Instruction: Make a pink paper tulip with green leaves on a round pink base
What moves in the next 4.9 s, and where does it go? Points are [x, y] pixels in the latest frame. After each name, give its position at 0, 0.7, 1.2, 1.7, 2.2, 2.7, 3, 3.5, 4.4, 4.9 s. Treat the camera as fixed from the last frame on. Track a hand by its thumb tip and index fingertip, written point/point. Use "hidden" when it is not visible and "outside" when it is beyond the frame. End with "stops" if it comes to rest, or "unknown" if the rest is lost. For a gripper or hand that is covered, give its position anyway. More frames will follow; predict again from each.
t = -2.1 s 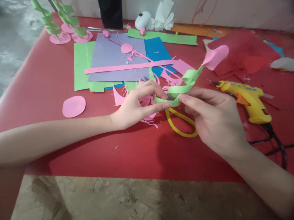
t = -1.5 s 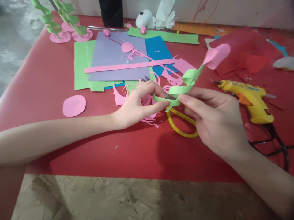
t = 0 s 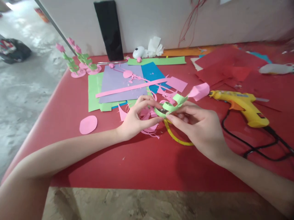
pink paper tulip with curled green leaves: [181, 102] [219, 86] [248, 90] [280, 76] hidden hidden hidden hidden [271, 65] [238, 70]
left hand: [164, 119]/[161, 110] [178, 108]/[173, 102] [202, 106]/[201, 99] [198, 108]/[200, 95] [200, 105]/[195, 98] unknown
right hand: [166, 115]/[166, 116] [189, 103]/[184, 98] [193, 111]/[196, 98] [217, 104]/[221, 95] unknown

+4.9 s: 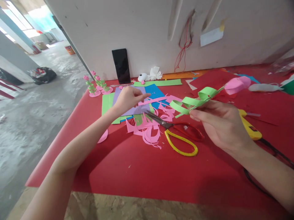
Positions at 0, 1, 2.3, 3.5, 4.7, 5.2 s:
pink paper tulip with curled green leaves: [208, 97] [207, 106] [193, 119] [208, 109] [238, 119] [231, 110]
left hand: [147, 95]/[144, 100] [179, 115]/[175, 117] [173, 121]/[168, 114] [178, 122]/[168, 116] [181, 119]/[189, 108] [188, 121]/[189, 120]
right hand: [187, 110]/[188, 108] [181, 118]/[189, 113] [189, 116]/[187, 127] [199, 105]/[203, 121] [206, 116]/[214, 111] [206, 111]/[209, 108]

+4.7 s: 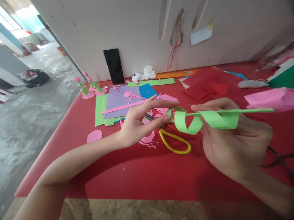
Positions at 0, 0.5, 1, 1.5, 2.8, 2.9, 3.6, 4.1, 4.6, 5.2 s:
pink paper tulip with curled green leaves: [223, 116] [217, 108] [206, 105] [197, 114] [184, 118] [184, 118] [183, 118] [183, 117] [181, 112] [182, 109]
left hand: [171, 119]/[178, 107] [177, 120]/[179, 119] [180, 117]/[184, 120] [166, 101]/[172, 114] [164, 103]/[164, 109] [168, 113]/[172, 114] [171, 118]/[175, 123] [154, 89]/[158, 99] [142, 102]/[143, 102] [144, 99]/[141, 102]
right hand: [195, 114]/[200, 109] [194, 110]/[196, 106] [189, 107]/[191, 110] [182, 116]/[180, 124] [179, 119]/[179, 127] [180, 119]/[179, 128] [179, 120]/[180, 129] [177, 121]/[175, 128] [174, 115]/[175, 116] [176, 110]/[175, 111]

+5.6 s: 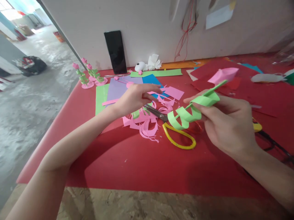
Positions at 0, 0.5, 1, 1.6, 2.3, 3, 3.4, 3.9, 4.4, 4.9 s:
pink paper tulip with curled green leaves: [203, 99] [209, 96] [220, 94] [221, 93] [223, 90] [222, 89] [209, 96] [210, 94] [222, 77] [220, 78]
left hand: [150, 101]/[161, 95] [159, 102]/[166, 101] [182, 122]/[182, 116] [179, 108]/[173, 119] [138, 61]/[131, 76] [147, 92]/[149, 87] [150, 91]/[146, 99] [184, 116]/[177, 127] [184, 105]/[184, 123] [175, 112]/[178, 115]
right hand: [190, 102]/[188, 104] [196, 100]/[197, 98] [200, 98]/[202, 94] [203, 95]/[204, 92] [203, 92]/[205, 93] [204, 93]/[208, 92] [198, 99]/[213, 110] [195, 95]/[197, 98] [200, 98]/[205, 95] [199, 94]/[201, 99]

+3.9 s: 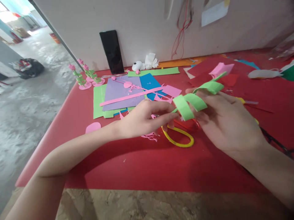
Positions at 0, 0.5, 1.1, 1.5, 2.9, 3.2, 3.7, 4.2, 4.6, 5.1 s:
pink paper tulip with curled green leaves: [205, 91] [215, 74] [213, 75] [205, 80] [202, 85] [205, 83] [202, 84] [197, 86] [193, 87] [208, 78]
left hand: [180, 114]/[173, 126] [179, 103]/[180, 121] [171, 110]/[175, 113] [177, 103]/[176, 103] [181, 109]/[186, 113] [181, 107]/[183, 116] [174, 107]/[171, 104] [184, 117]/[183, 114] [183, 118]/[183, 118] [187, 135]/[183, 125]
right hand: [190, 93]/[192, 96] [195, 96]/[199, 92] [194, 92]/[196, 97] [192, 94]/[192, 96] [185, 97]/[185, 96] [189, 99]/[187, 98] [185, 99]/[185, 99] [182, 101]/[183, 102] [182, 103]/[181, 104] [189, 96]/[192, 101]

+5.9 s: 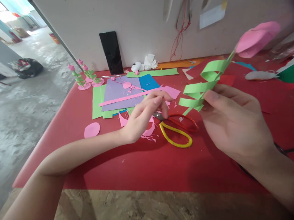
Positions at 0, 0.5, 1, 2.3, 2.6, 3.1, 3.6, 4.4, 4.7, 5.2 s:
pink paper tulip with curled green leaves: [216, 73] [232, 65] [250, 54] [187, 91] [192, 88] [187, 92] [183, 94] [165, 107] [152, 121] [145, 123]
left hand: [162, 94]/[162, 119] [166, 102]/[148, 115] [140, 101]/[143, 88] [177, 111]/[170, 111] [176, 114]/[175, 106] [172, 115]/[176, 115] [169, 124]/[169, 124] [149, 101]/[154, 96] [156, 121]/[148, 114] [148, 127]/[140, 127]
right hand: [198, 90]/[200, 88] [207, 85]/[213, 81] [221, 77]/[225, 71] [179, 105]/[178, 103] [182, 102]/[179, 101] [179, 105]/[177, 103] [175, 107]/[172, 109] [161, 117]/[162, 119] [150, 135]/[155, 132] [149, 133]/[150, 130]

